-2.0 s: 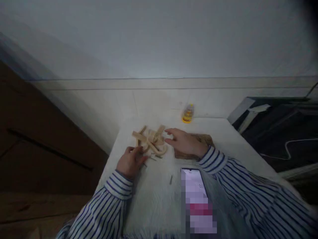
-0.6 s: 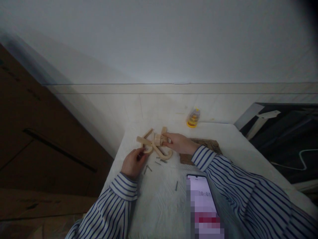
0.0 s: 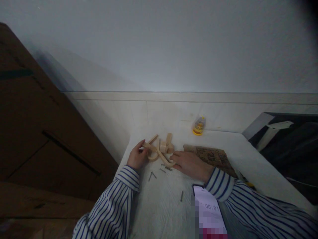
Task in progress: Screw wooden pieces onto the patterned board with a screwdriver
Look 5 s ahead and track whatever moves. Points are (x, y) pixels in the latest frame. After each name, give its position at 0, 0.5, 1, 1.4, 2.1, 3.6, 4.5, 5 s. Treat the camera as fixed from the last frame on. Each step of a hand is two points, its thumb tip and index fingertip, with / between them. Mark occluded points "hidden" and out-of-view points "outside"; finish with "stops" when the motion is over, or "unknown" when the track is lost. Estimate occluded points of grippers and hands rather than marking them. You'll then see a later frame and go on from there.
curved wooden hook: (163, 157) (162, 154) (157, 156) (153, 153) (171, 155) (193, 151) stops
left hand: (148, 147)/(145, 141) (146, 148)/(142, 142) (148, 149)/(147, 148) (155, 154)/(152, 146) (174, 156)/(175, 157) (192, 171)/(190, 163) (194, 170)/(195, 160) (194, 166)/(196, 167)
right hand: (173, 166)/(172, 165) (168, 159)/(167, 163) (168, 164)/(167, 165) (169, 166)/(158, 161) (181, 145)/(178, 134) (193, 135)/(191, 129) (193, 137)/(191, 131) (192, 137)/(189, 131)

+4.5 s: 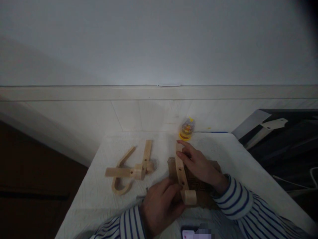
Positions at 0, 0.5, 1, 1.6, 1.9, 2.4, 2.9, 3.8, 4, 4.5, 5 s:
left hand: (182, 205)/(183, 189) (182, 202)/(185, 201) (182, 203)/(185, 202) (183, 201)/(184, 201) (183, 201)/(184, 199) (182, 196)/(181, 199) (181, 197)/(181, 201) (181, 198)/(182, 200) (182, 199)/(183, 199) (180, 199)/(182, 194) (171, 212)/(179, 196)
right hand: (178, 152)/(176, 142) (177, 154)/(174, 143) (178, 154)/(175, 144) (178, 153)/(175, 143) (178, 153)/(175, 144) (177, 153)/(174, 144) (178, 153)/(174, 144) (178, 153)/(175, 144) (178, 153)/(176, 142) (178, 153)/(177, 140) (186, 145)/(185, 136)

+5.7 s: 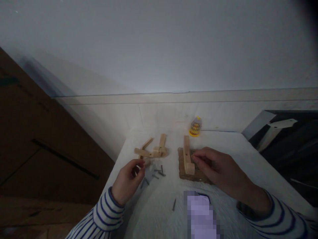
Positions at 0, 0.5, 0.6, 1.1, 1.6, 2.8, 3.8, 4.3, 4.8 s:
metal screw: (174, 204) (174, 204) (173, 208) (173, 208) (172, 202) (198, 165) (193, 143) (190, 145) (187, 150)
left hand: (144, 167)/(145, 165) (153, 187)/(156, 183) (154, 187)/(158, 183) (154, 189)/(158, 183) (154, 190)/(158, 184) (163, 181)/(167, 175) (183, 159)/(181, 159) stops
right hand: (194, 159)/(192, 161) (178, 201)/(178, 207) (178, 206)/(178, 211) (174, 205)/(176, 210) (175, 202)/(175, 206) (200, 169)/(196, 167) (194, 144)/(191, 142) (191, 145)/(190, 145) (190, 150)/(187, 150)

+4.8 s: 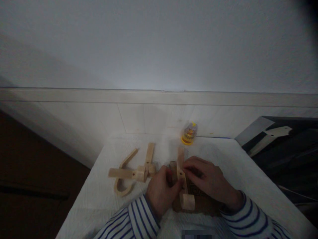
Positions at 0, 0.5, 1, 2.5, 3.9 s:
left hand: (179, 180)/(172, 179) (180, 180)/(173, 179) (181, 181)/(175, 180) (179, 182)/(179, 177) (179, 183)/(178, 168)
right hand: (186, 171)/(182, 171) (185, 172)/(181, 173) (185, 174)/(181, 176) (183, 175)/(178, 176) (184, 175)/(177, 174)

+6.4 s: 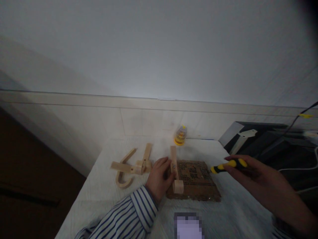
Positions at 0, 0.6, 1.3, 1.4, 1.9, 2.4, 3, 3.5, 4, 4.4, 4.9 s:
yellow and black screwdriver: (222, 168) (182, 156) (181, 156) stops
right hand: (226, 167)/(224, 161) (182, 153)/(184, 154) (180, 155)/(183, 156) (180, 156)/(183, 157) (178, 155)/(174, 145) (178, 155)/(173, 145) (177, 155)/(175, 151) (176, 154)/(177, 152) (180, 157)/(172, 142) (179, 158)/(174, 144) (177, 157)/(176, 146)

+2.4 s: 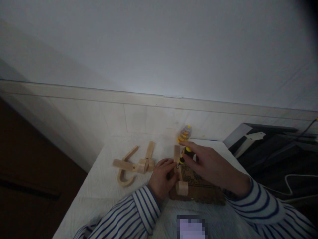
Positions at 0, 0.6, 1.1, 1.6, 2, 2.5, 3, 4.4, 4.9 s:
right hand: (185, 155)/(179, 145) (183, 156)/(181, 151) (182, 154)/(183, 152) (186, 157)/(178, 141) (186, 159)/(180, 144) (183, 158)/(182, 146) (181, 161)/(176, 149) (184, 159)/(181, 147) (185, 162)/(181, 145)

